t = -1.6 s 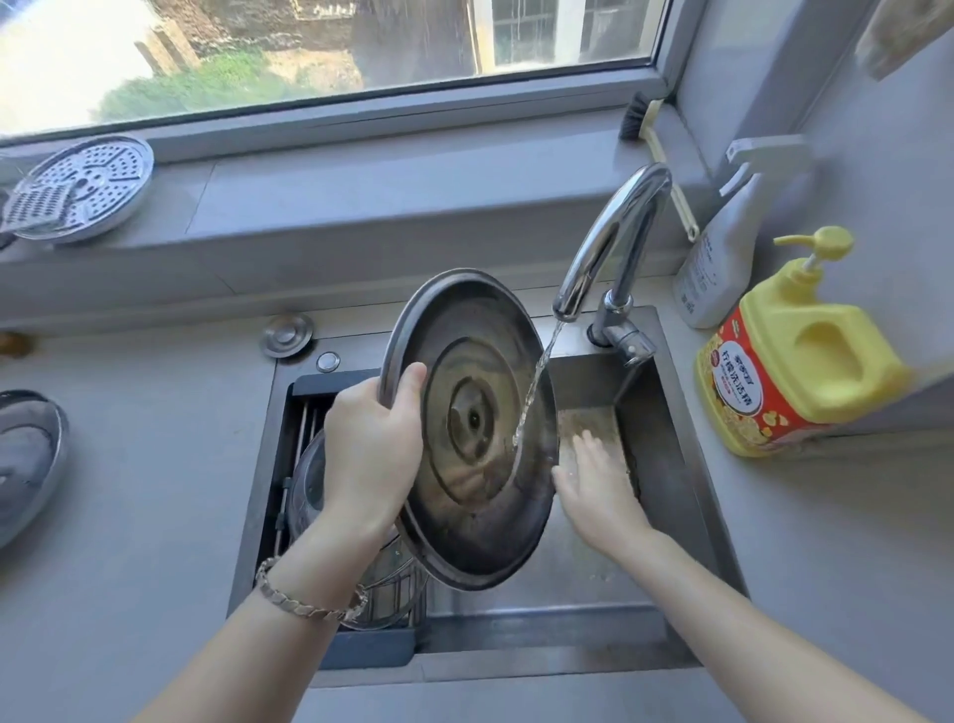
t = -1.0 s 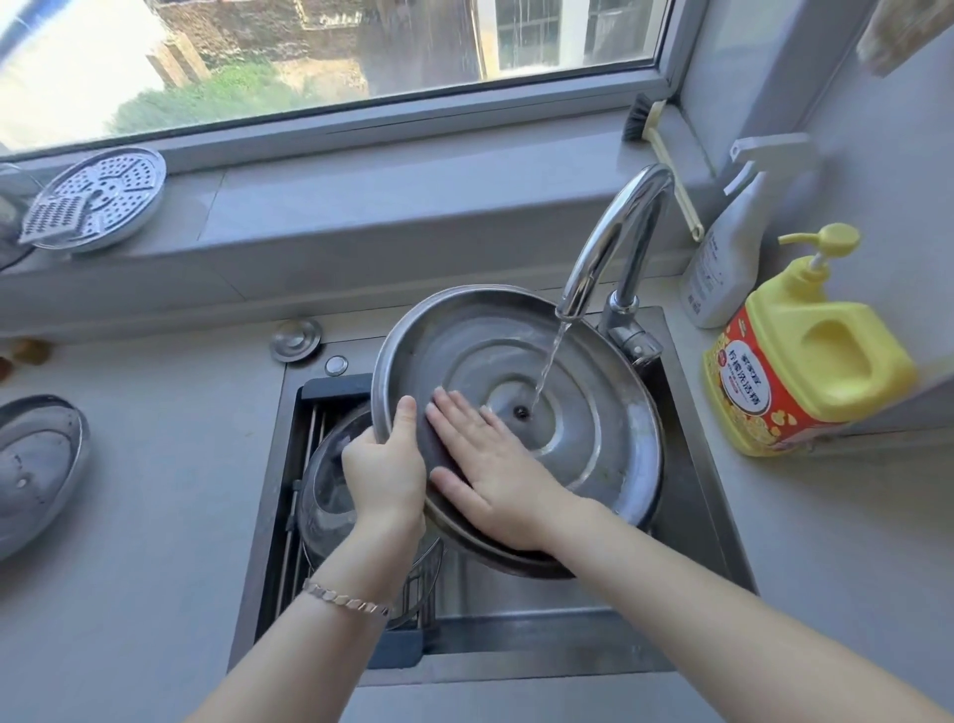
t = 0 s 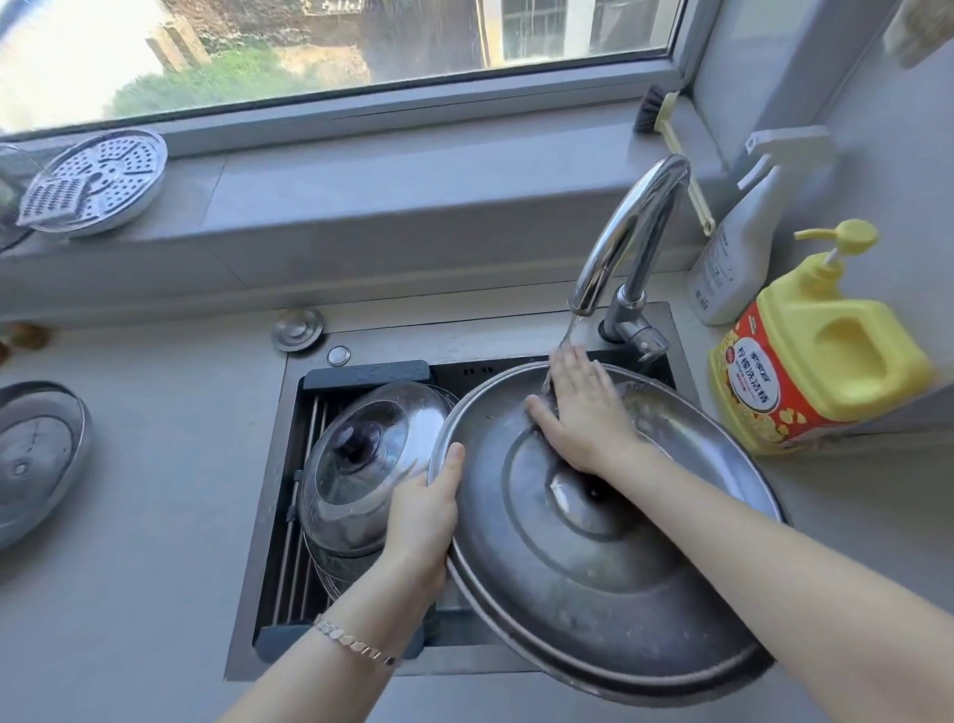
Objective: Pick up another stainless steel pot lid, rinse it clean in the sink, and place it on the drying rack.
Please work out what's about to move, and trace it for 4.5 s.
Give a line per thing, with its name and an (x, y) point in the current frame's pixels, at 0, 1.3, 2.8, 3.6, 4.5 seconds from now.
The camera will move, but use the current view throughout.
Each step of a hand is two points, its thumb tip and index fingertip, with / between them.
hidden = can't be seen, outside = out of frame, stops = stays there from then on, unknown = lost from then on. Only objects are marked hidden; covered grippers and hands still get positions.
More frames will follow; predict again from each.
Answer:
large steel pot lid with black knob: (608, 525) (507, 370) (494, 392) (599, 477) (542, 455)
left hand: (463, 440)/(482, 460) (373, 375)/(396, 430) (373, 389)/(386, 451) (481, 490)/(484, 506) (524, 424)/(548, 458)
right hand: (525, 396)/(553, 343) (452, 517)/(450, 454) (541, 359)/(586, 315) (710, 434)/(710, 438) (591, 360)/(574, 382)

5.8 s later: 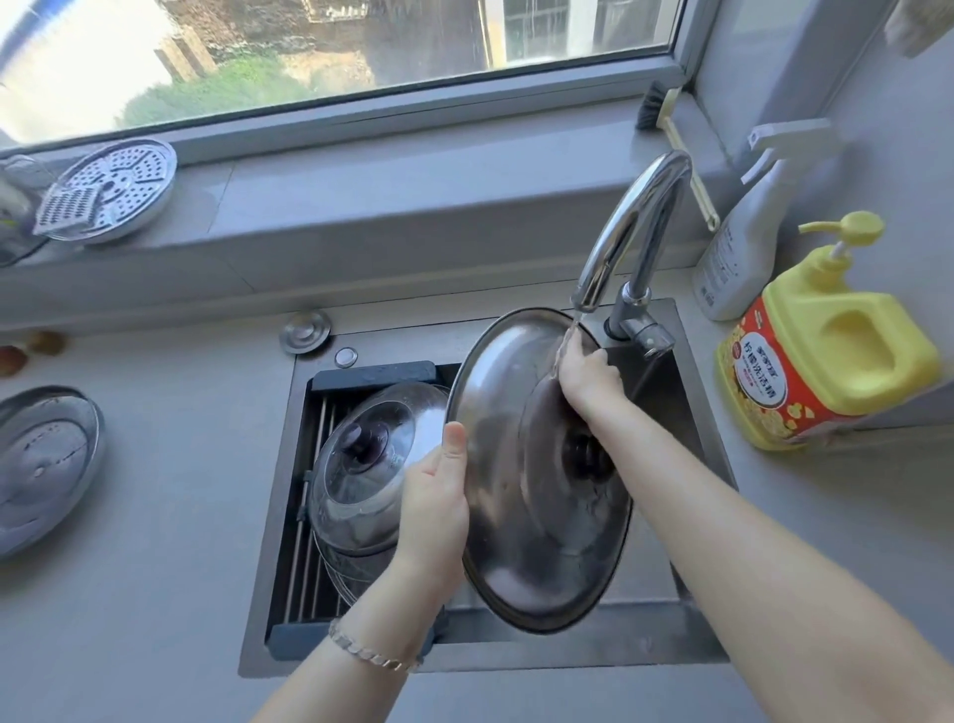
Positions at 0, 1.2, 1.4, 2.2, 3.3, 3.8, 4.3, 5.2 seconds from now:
large steel pot lid with black knob: (541, 468) (529, 458) (512, 435) (510, 425) (460, 370) (577, 475) (608, 406) (623, 513)
left hand: (458, 406)/(488, 445) (435, 395)/(471, 435) (385, 396)/(437, 402) (371, 411)/(418, 404) (352, 385)/(385, 381) (427, 443)/(462, 453) (454, 420)/(498, 428) (474, 485)/(481, 510)
right hand: (567, 333)/(598, 359) (561, 343)/(565, 375) (573, 364)/(590, 343) (581, 355)/(604, 322) (493, 525)/(476, 508) (710, 421)/(684, 428) (773, 353)/(759, 385) (726, 476)/(710, 497)

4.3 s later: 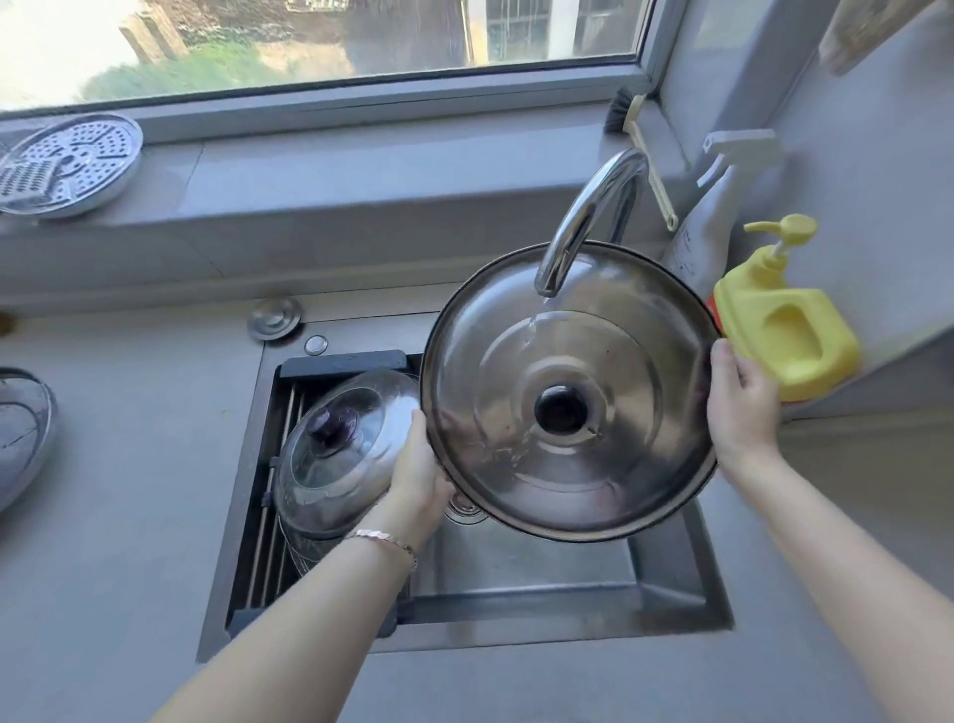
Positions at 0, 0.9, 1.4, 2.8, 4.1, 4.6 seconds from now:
large steel pot lid with black knob: (569, 391) (581, 491) (583, 466) (490, 443) (528, 432) (579, 453)
left hand: (422, 403)/(466, 412) (439, 465)/(446, 489) (561, 521)/(560, 458) (429, 431)/(423, 454) (492, 368)/(505, 397) (428, 499)/(434, 472)
right hand: (719, 341)/(705, 370) (678, 459)/(663, 479) (644, 412)/(629, 411) (579, 448)/(575, 471) (543, 414)/(532, 414) (578, 365)/(566, 380)

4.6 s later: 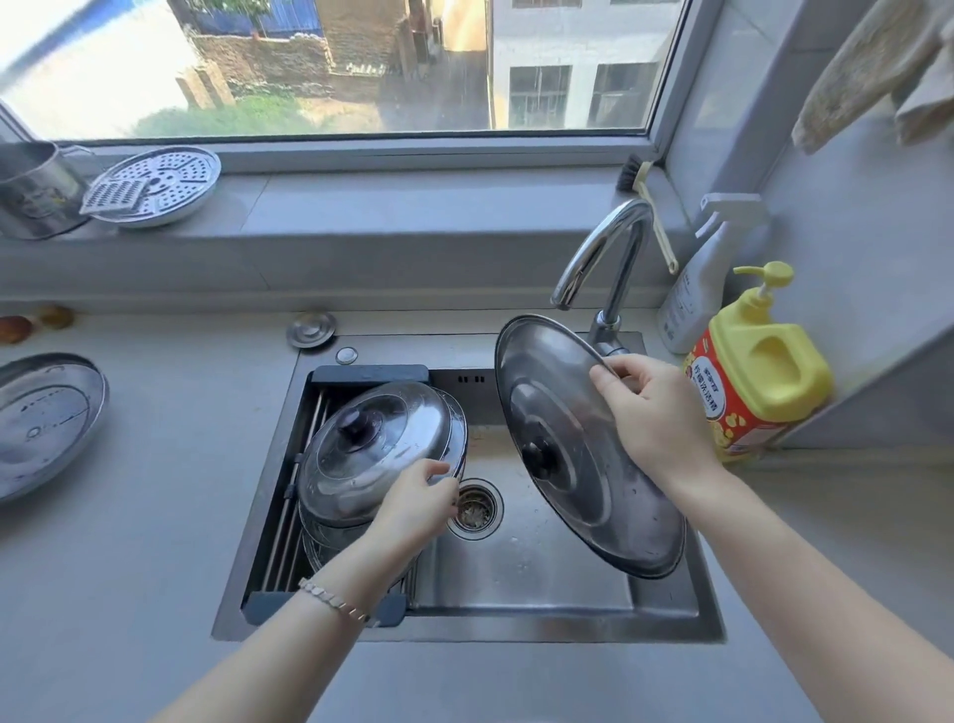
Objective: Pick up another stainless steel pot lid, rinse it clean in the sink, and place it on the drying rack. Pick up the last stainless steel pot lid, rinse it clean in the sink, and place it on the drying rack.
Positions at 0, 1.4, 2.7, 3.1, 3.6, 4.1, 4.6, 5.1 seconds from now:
large steel pot lid with black knob: (587, 446) (373, 492) (346, 491) stops
smaller steel pot lid with white knob: (37, 425) (37, 425) (37, 425) (53, 438) (268, 346) (507, 416) (504, 435) (512, 430)
left hand: (450, 484)/(455, 463) (268, 576)/(277, 554) (110, 495)/(115, 485) (16, 493)/(33, 483) (62, 366)/(74, 373) (385, 348)/(403, 370) (428, 356)/(444, 379) (431, 353)/(447, 371)
right hand: (591, 363)/(581, 376) (448, 463)/(436, 459) (247, 415)/(237, 415) (176, 416)/(169, 421) (340, 427)/(309, 428) (634, 437)/(618, 417) (625, 367)/(596, 355) (643, 396)/(634, 397)

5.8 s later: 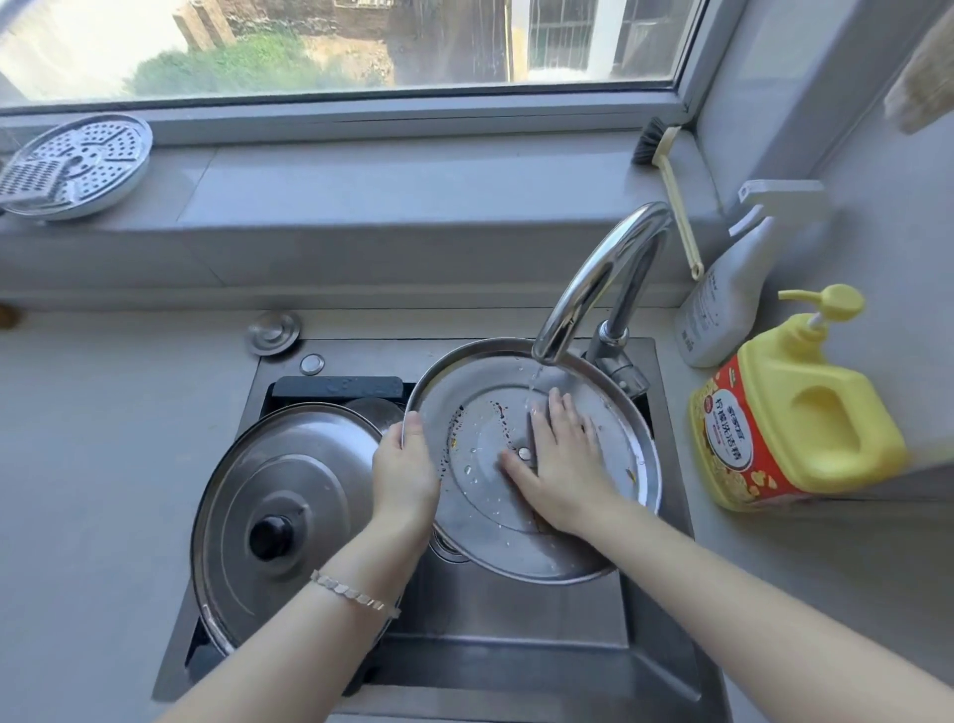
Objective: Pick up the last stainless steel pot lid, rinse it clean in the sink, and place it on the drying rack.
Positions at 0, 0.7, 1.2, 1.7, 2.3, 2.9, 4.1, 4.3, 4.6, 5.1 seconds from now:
smaller steel pot lid with white knob: (531, 459) (544, 473) (489, 469) (484, 473) (482, 468) (526, 474) (505, 448) (524, 464) (487, 444) (541, 468)
left hand: (408, 404)/(434, 428) (413, 418)/(443, 453) (371, 414)/(394, 456) (361, 416)/(384, 458) (363, 416)/(387, 459) (396, 413)/(416, 457) (378, 404)/(391, 463) (389, 411)/(397, 468) (364, 407)/(378, 466) (409, 408)/(430, 458)
right hand: (502, 443)/(535, 395) (492, 438)/(504, 373) (580, 399)/(574, 416) (613, 396)/(600, 418) (595, 390)/(631, 381) (426, 507)/(416, 435) (516, 434)/(589, 390) (516, 397)/(560, 343) (504, 467)/(576, 422) (427, 496)/(422, 435)

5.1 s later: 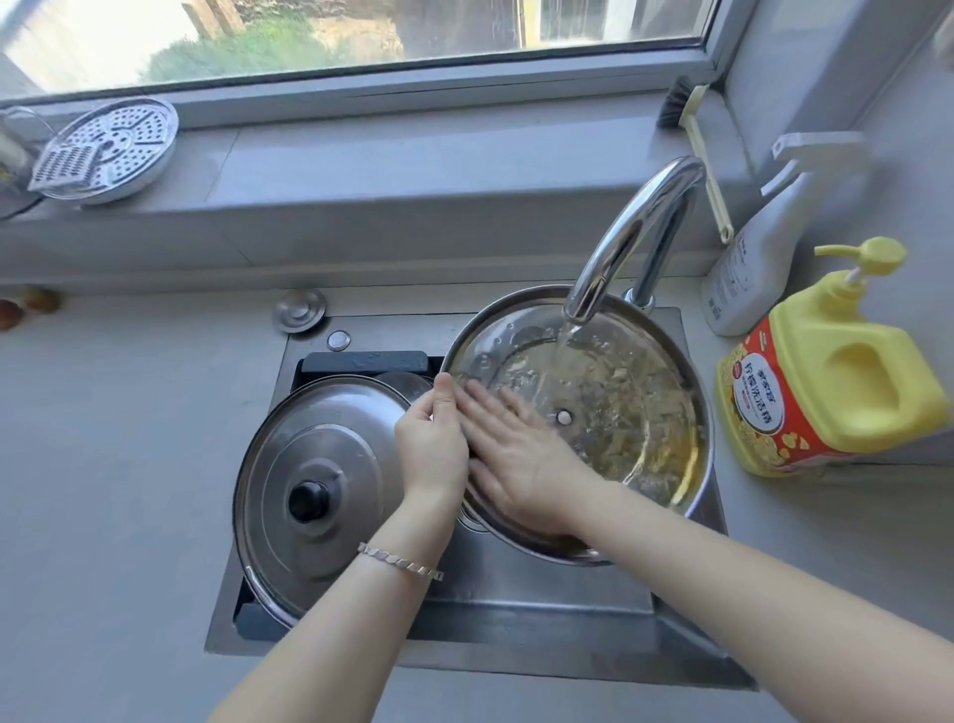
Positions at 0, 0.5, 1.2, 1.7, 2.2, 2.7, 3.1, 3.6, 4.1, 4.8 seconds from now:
smaller steel pot lid with white knob: (574, 423) (529, 396) (520, 452) (620, 495) (566, 456) (526, 455) (534, 450) (469, 411) (477, 416) (534, 476)
left hand: (440, 373)/(462, 420) (395, 366)/(402, 424) (467, 433)/(459, 412) (587, 424)/(558, 462) (485, 379)/(526, 399) (437, 376)/(485, 412) (433, 380)/(484, 406) (361, 378)/(407, 393) (372, 373)/(422, 393) (447, 386)/(489, 417)
right hand: (460, 457)/(452, 401) (542, 541)/(510, 511) (544, 583)/(514, 507) (603, 495)/(617, 475) (512, 379)/(533, 327) (486, 349)/(501, 322) (463, 363)/(471, 323) (487, 458)/(490, 394) (545, 422)/(562, 389) (478, 421)/(456, 380)

